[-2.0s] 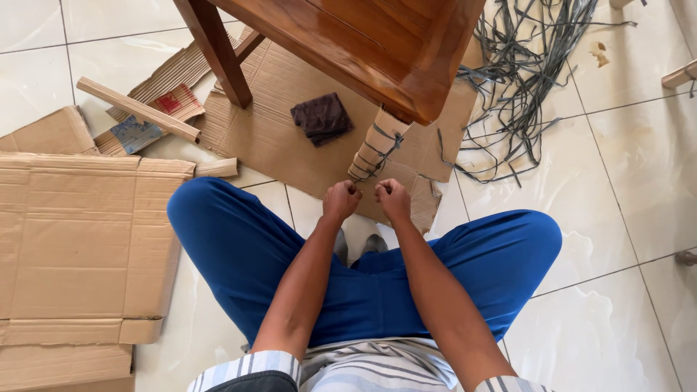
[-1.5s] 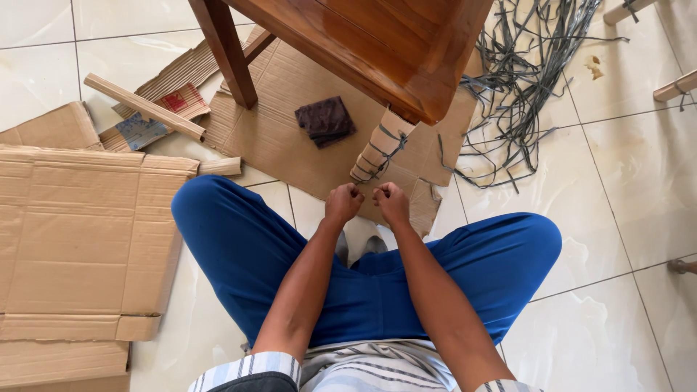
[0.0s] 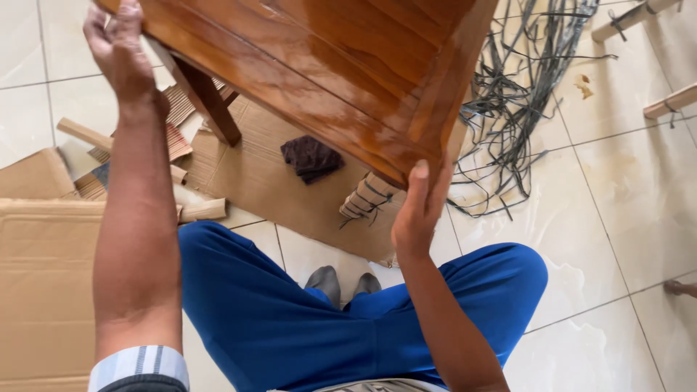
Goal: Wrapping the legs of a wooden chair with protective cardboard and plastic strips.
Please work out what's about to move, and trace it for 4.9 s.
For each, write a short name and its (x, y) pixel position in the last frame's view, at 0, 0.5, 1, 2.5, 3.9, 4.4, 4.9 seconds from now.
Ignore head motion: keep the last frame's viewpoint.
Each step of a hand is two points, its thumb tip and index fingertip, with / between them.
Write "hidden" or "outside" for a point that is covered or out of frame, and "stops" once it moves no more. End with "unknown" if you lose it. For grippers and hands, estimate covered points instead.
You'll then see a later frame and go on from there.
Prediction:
varnished wooden chair: (327, 60) (292, 48) (320, 42) stops
bundle of dark plastic strips: (517, 103) (517, 103) (517, 103) (547, 122) (567, 209) (597, 202) (580, 170)
left hand: (136, 9)/(101, 0) (193, 85)/(188, 81) (407, 250)/(403, 252) (449, 225)/(446, 200) (440, 213)/(440, 187) (475, 238)/(481, 206) (450, 140)/(449, 126)
right hand: (422, 170)/(436, 143) (410, 179)/(440, 149) (506, 211)/(509, 199) (533, 113)/(540, 105) (574, 247)/(578, 246) (531, 224)/(548, 203) (491, 153)/(485, 148)

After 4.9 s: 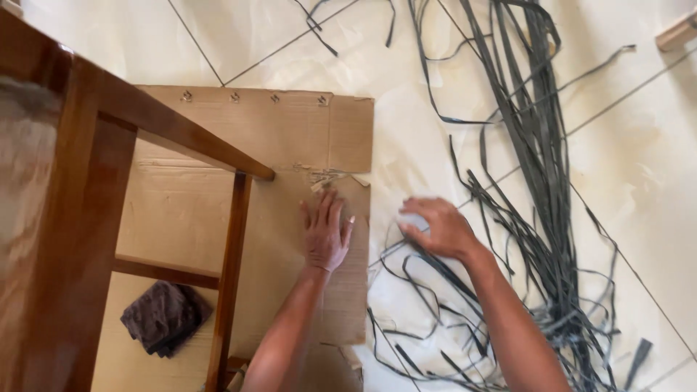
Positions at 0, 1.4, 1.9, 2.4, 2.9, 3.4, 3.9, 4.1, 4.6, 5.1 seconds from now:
varnished wooden chair: (76, 218) (76, 218) (76, 218) (76, 218) (76, 218) (76, 218) (37, 143) (49, 149) (51, 140) (27, 114)
bundle of dark plastic strips: (544, 223) (551, 246) (586, 328) (586, 288) outside stops
left hand: (352, 217)/(344, 201) (361, 217)/(350, 199) (362, 234)/(351, 213) (328, 348)/(331, 335) outside outside outside outside outside outside
right hand: (404, 227)/(402, 212) (441, 276)/(443, 252) outside/(522, 376) (577, 375)/(580, 373) outside unknown

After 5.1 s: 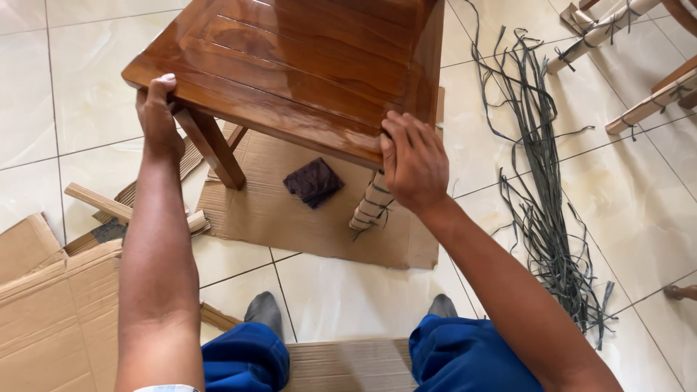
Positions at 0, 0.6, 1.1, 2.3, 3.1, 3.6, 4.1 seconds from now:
varnished wooden chair: (310, 60) (329, 66) (351, 67) (321, 45) (374, 65) (376, 93) (397, 103)
flat torn cardboard sheet: (321, 201) (321, 201) (321, 201) (321, 201) (372, 198) (382, 222) (330, 194)
left hand: (168, 83)/(169, 73) (228, 117)/(203, 111) (271, 137)/(244, 133) (171, 66)/(191, 62) (293, 148)/(295, 149) (369, 210)/(339, 196) (388, 226)/(369, 199)
right hand: (382, 137)/(387, 121) (448, 113)/(451, 88) (482, 103)/(491, 87) (350, 81)/(359, 67) (452, 80)/(445, 61) (478, 75)/(476, 55) (513, 104)/(501, 94)

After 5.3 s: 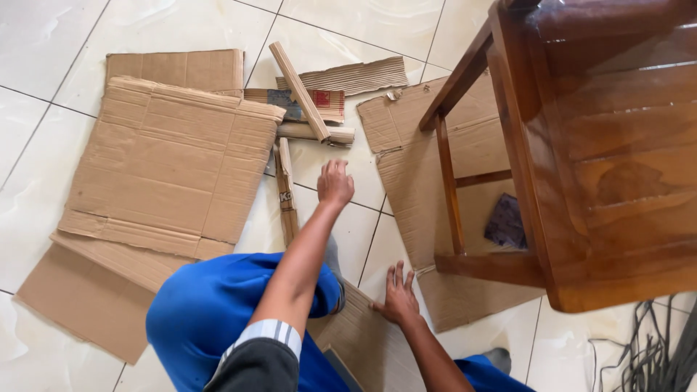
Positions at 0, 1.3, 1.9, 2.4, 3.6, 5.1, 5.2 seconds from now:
corrugated cardboard strip: (348, 77) (347, 69) (376, 130) (419, 221) (473, 266) (460, 251) (458, 248)
left hand: (348, 178)/(347, 164) (324, 134)/(328, 110) (354, 181)/(357, 160) (372, 236)/(384, 227) (464, 267)/(456, 227) (448, 254)/(441, 224) (449, 253)/(439, 223)
right hand: (371, 307)/(392, 269) (366, 306)/(388, 266) (364, 302)/(382, 267) (412, 249)/(416, 237) (459, 268)/(480, 253) (444, 253)/(478, 247) (451, 255)/(481, 245)

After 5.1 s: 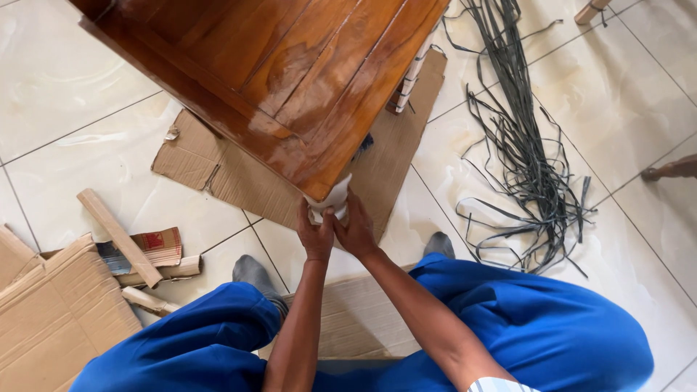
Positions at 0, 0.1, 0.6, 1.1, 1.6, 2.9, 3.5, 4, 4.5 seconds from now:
bundle of dark plastic strips: (525, 152) (525, 152) (525, 152) (525, 152) (525, 152) (525, 152) (515, 167) (509, 163) (508, 160)
corrugated cardboard strip: (331, 203) (328, 202) (326, 202) (331, 187) stops
left hand: (334, 209)/(307, 193) (333, 207)/(306, 194) (333, 214)/(298, 196) (339, 229)/(316, 233) (381, 266)/(370, 236) (402, 266)/(371, 234) (396, 261)/(374, 232) (388, 258)/(373, 234) (387, 257)/(370, 234)
right hand: (325, 213)/(344, 184) (329, 211)/(343, 182) (328, 217)/(353, 182) (397, 203)/(404, 193) (453, 207)/(464, 205) (504, 182)/(513, 179) (470, 202)/(469, 200) (464, 202)/(466, 194) (464, 199)/(466, 194)

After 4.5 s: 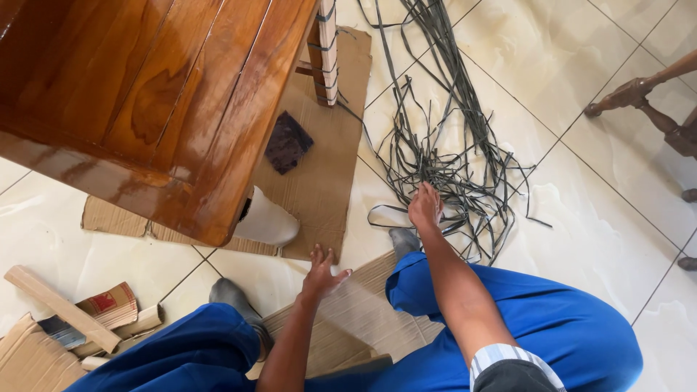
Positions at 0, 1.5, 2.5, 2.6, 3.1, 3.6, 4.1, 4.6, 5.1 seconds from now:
corrugated cardboard strip: (265, 221) (271, 221) (270, 232) (267, 235) (261, 237) (252, 240) (253, 237) (255, 227) (245, 228)
single dark plastic strip: (425, 183) (303, 217) (278, 242) (276, 244) (233, 249) (188, 254) (216, 266) (223, 262) (220, 260)
left hand: (350, 272)/(330, 251) (285, 249)/(283, 259) (231, 224)/(220, 197) (233, 222)/(224, 198) (208, 223)/(216, 198) (204, 223)/(209, 216) (205, 237)/(216, 234) (211, 235)/(217, 238) (220, 232)/(226, 240)
right hand: (416, 191)/(419, 184) (290, 171)/(292, 173) (245, 236)/(237, 213) (244, 241)/(235, 214) (246, 238)/(236, 210) (234, 234)/(230, 216) (227, 228)/(230, 197) (245, 217)/(264, 193) (232, 234)/(238, 226)

